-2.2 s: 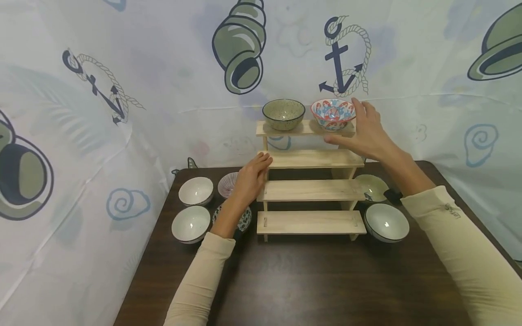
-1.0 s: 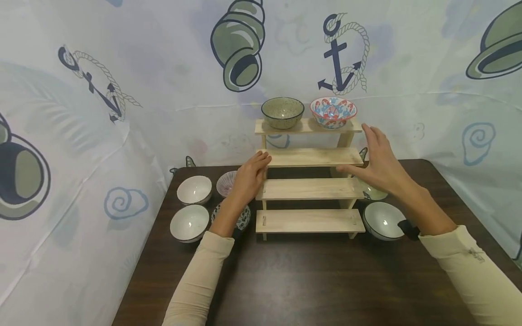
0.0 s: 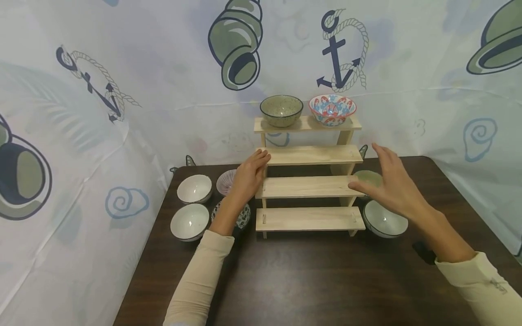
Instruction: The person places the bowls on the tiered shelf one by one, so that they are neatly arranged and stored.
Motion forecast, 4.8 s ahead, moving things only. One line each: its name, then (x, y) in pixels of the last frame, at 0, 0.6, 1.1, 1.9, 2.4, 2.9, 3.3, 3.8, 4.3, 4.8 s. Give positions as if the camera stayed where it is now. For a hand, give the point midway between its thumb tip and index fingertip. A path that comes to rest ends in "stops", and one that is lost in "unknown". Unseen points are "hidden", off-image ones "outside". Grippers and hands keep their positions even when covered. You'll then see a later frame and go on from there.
white bowl with dark rim: (385, 220) (385, 220) (385, 220) (385, 220) (383, 217) (385, 214) (391, 211) (391, 206) (389, 201) (385, 194)
right hand: (354, 163) (360, 180) (364, 194) (370, 211) (368, 214) (372, 210) (378, 205) (377, 201) (375, 198) (368, 189)

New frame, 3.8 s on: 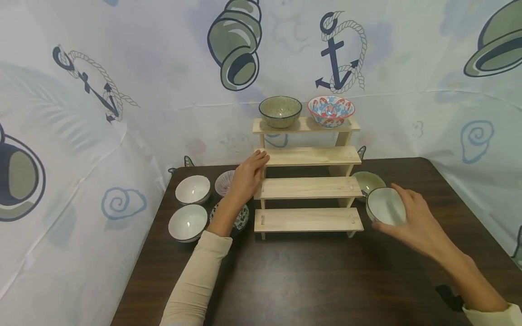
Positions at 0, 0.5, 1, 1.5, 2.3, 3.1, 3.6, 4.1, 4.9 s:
white bowl with dark rim: (389, 207) (388, 202) (383, 195) (372, 184) (347, 171) (324, 167) (312, 163) (303, 160) (294, 158)
right hand: (375, 202) (373, 199) (367, 190) (355, 181) (332, 169) (310, 163) (297, 158) (289, 155) (279, 155)

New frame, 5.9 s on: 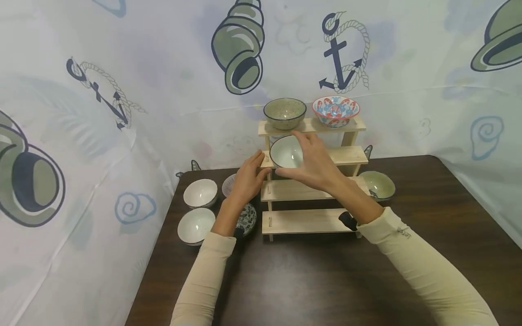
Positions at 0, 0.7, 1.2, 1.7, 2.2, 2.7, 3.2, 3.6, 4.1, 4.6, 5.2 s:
right hand: (278, 151) (275, 146) (273, 148) (272, 148) (272, 148) (286, 147) (297, 151) (306, 156) (327, 158) (347, 159) (366, 164)

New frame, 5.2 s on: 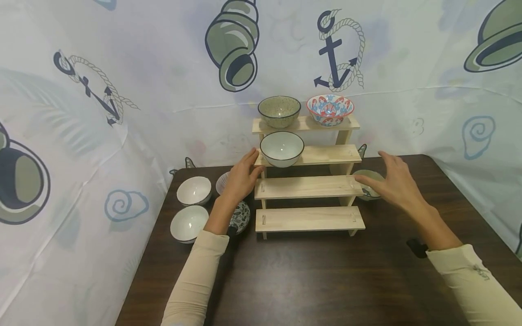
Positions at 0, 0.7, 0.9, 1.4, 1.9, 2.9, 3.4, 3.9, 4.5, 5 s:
green bowl with fish motif: (368, 184) (368, 184) (368, 184) (368, 184) (364, 180) (378, 176) (385, 172) (388, 167) stops
right hand: (361, 163) (366, 171) (365, 173) (360, 180) (358, 182) (373, 176) (380, 170) (383, 164) stops

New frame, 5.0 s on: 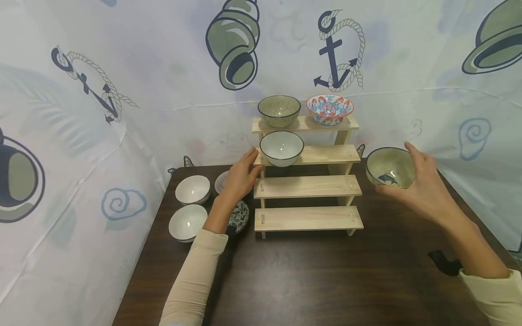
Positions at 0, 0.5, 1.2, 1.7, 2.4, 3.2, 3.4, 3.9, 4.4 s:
green bowl with fish motif: (391, 168) (379, 168) (356, 160) (346, 153) (335, 147) stops
right hand: (384, 164) (372, 162) (349, 155) (339, 148) (328, 142) (322, 146) (322, 144) (332, 146) (347, 170)

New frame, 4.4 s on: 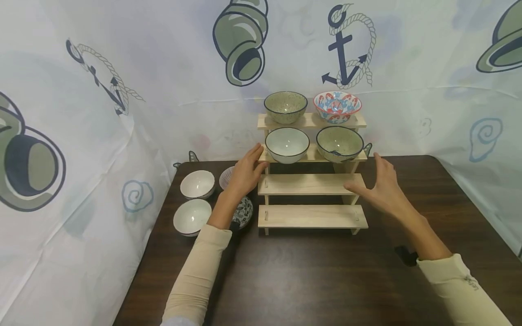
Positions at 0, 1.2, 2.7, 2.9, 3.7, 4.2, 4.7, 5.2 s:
black-and-white floral bowl: (242, 211) (242, 211) (234, 203) (231, 200) (224, 183) (236, 182) (249, 183) (264, 187)
left hand: (259, 154) (231, 199) (225, 205) (224, 202) (217, 185) (229, 184) (241, 186) (255, 191)
right hand: (354, 167) (349, 178) stops

